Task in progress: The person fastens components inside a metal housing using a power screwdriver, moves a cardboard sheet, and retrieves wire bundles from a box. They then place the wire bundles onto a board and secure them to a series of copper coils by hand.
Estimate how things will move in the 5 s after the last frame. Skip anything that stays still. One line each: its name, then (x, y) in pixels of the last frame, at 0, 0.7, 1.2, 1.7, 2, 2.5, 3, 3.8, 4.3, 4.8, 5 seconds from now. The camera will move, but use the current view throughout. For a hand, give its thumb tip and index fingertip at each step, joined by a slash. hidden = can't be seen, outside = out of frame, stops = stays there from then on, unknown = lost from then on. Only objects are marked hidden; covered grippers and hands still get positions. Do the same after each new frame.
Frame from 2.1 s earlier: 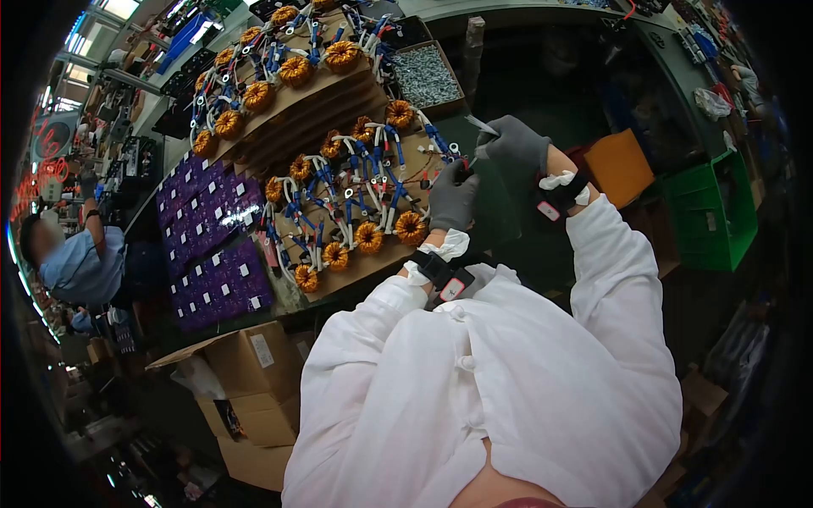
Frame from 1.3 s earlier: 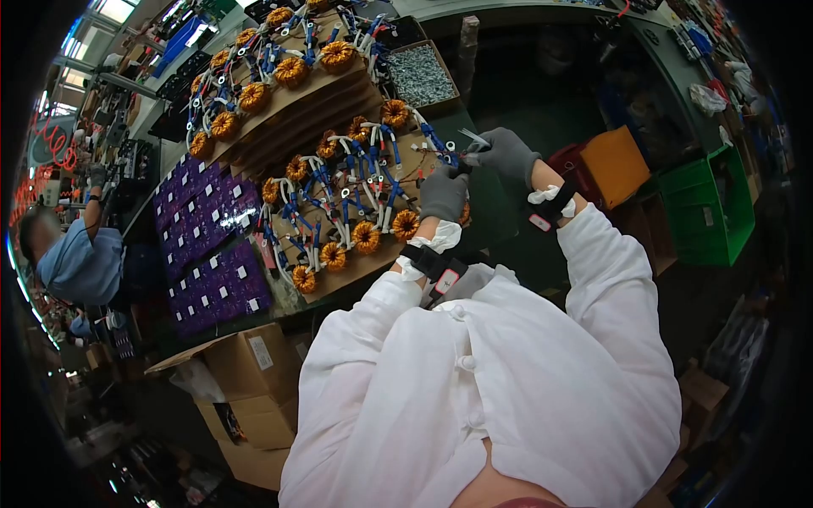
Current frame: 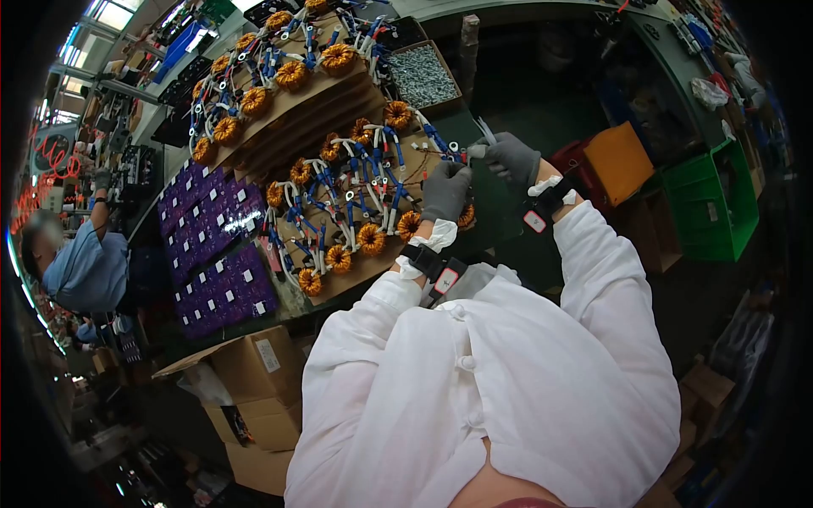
bunch of white cable ties: (486, 131) (477, 118) (431, 135) (424, 117) (421, 115) (414, 117) (409, 110) (393, 110) (403, 113) (405, 109) (411, 108)
left hand: (469, 170)/(467, 171) (430, 155)/(424, 146) (383, 160)/(391, 149) (393, 129)/(391, 115) (391, 131)/(389, 116) (391, 130)/(388, 118) (389, 130)/(385, 118) (389, 131)/(388, 118) (380, 127)/(381, 119) stops
right hand: (471, 151)/(475, 155) (467, 131)/(464, 136) (425, 148)/(426, 151) (415, 131)/(413, 132) (410, 127)/(414, 127) (405, 125)/(412, 124) (402, 124)/(412, 127) (394, 122)/(403, 125) (391, 123)/(402, 122) (391, 117)/(396, 122) (396, 116)/(398, 124)

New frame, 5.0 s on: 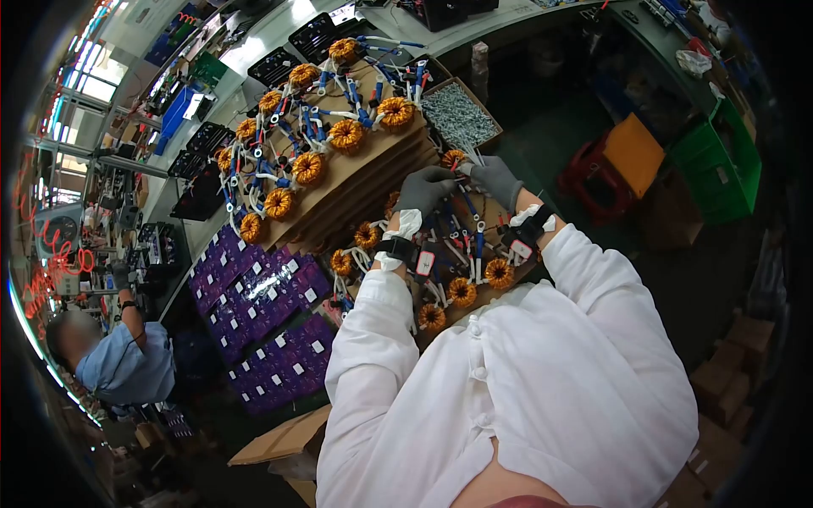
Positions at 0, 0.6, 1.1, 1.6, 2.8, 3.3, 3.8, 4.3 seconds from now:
bunch of white cable ties: (475, 156) (476, 154) (476, 151) (467, 177) (444, 197) (446, 195) (444, 189) (434, 180)
left hand: (452, 183)/(453, 176) (456, 178)/(448, 169) (479, 222)/(468, 201) (403, 208)/(402, 201) (421, 232)/(422, 221) (423, 229)/(423, 217) (415, 206)/(410, 188) (412, 205)/(408, 189)
right hand: (462, 166)/(465, 174) (460, 171)/(460, 169) (468, 158)/(470, 169) (454, 185)/(456, 194) (442, 204)/(446, 205) (443, 202)/(447, 203) (439, 202)/(438, 204) (427, 192)/(437, 191)

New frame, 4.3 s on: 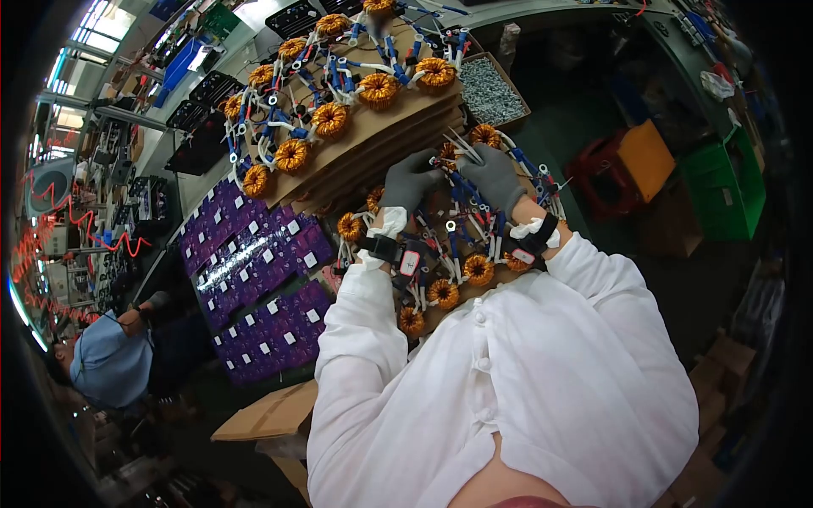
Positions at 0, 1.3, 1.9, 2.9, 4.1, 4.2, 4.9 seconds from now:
bunch of white cable ties: (466, 150) (449, 139) (455, 144) (460, 137) stops
right hand: (458, 161)/(467, 161) (442, 157)/(451, 156) (450, 159)/(458, 156) (460, 160)/(443, 150) (446, 149)/(446, 146) stops

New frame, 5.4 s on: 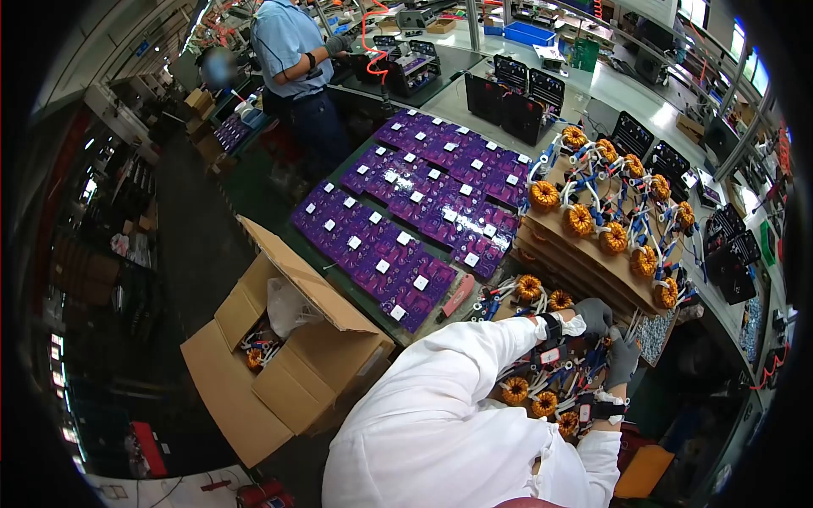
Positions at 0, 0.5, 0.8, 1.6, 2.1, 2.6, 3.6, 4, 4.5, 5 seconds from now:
bunch of white cable ties: (633, 329) (632, 332) (636, 332) (657, 337) (618, 312) (614, 317) (609, 323) (608, 336) (609, 323) (603, 330)
left hand: (605, 333)/(606, 324) (608, 334)/(607, 326) (605, 337)/(615, 321) (573, 366)/(578, 358) (584, 284)/(585, 281) (551, 342)/(561, 336) (581, 331)/(587, 313) (578, 327)/(579, 311) (579, 330)/(582, 314) (575, 322)/(579, 307)
right hand: (617, 329)/(614, 326) (616, 332)/(614, 329) (617, 332)/(617, 329) (643, 330)/(638, 331) (608, 323)/(606, 321) (606, 327)/(599, 325) (600, 328)/(595, 326) (598, 339)/(594, 339) (601, 323)/(601, 323) (592, 332)/(594, 332)

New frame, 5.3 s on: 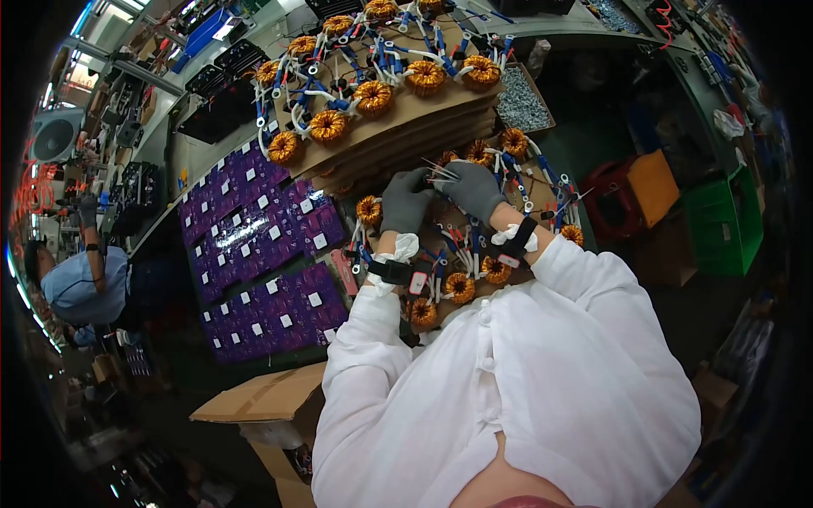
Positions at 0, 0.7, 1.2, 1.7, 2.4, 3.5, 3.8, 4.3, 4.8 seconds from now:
bunch of white cable ties: (442, 171) (437, 166) (430, 159) (437, 144) (438, 142) (419, 167) (392, 207) hidden hidden
left hand: (433, 191)/(424, 171) (430, 185)/(420, 176) (427, 179)/(416, 183) (420, 183)/(426, 177) (425, 174)/(422, 171) (353, 241)/(349, 234) (364, 240)/(352, 235) (387, 245)/(379, 228) (408, 245)/(402, 227)
right hand: (438, 182)/(445, 180) (435, 174)/(439, 175) (426, 174)/(434, 165) (430, 159)/(433, 160) (428, 163)/(430, 163) (419, 180)/(423, 180) (399, 213)/(403, 207) (417, 228)/(405, 215) (417, 213)/(414, 208)

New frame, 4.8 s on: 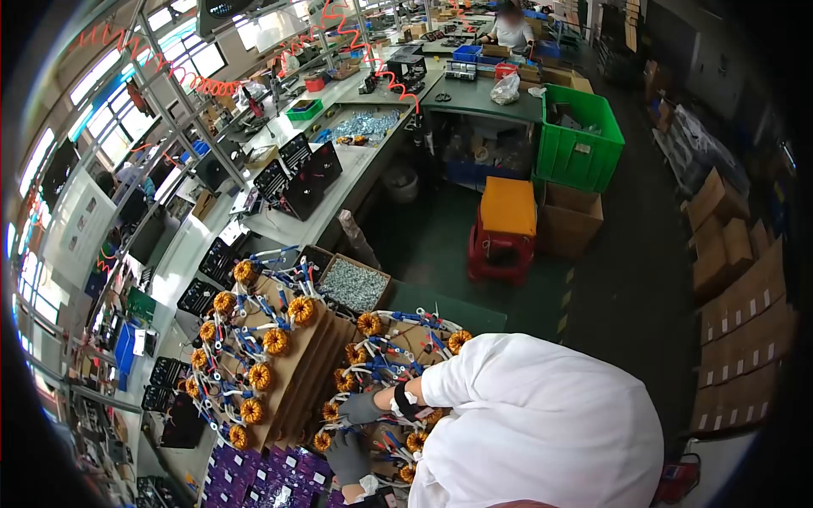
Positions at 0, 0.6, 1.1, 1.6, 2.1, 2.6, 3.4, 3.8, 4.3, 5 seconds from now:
bunch of white cable ties: hidden hidden (339, 417) (329, 401) (334, 405) (338, 400) (330, 417) (327, 410) (323, 403) (329, 403)
left hand: (364, 442)/(351, 434) (349, 445)/(346, 438) (335, 439)/(325, 421) (343, 428)/(334, 423) (340, 426)/(330, 425) (340, 423)/(328, 422) (342, 427)/(330, 422) (336, 431)/(335, 429) stops
right hand: (348, 421)/(346, 418) (346, 423)/(350, 423) (343, 417)/(344, 421) (336, 408)/(340, 412) (339, 418)/(342, 416) (338, 412)/(343, 405) (336, 420)/(339, 415) stops

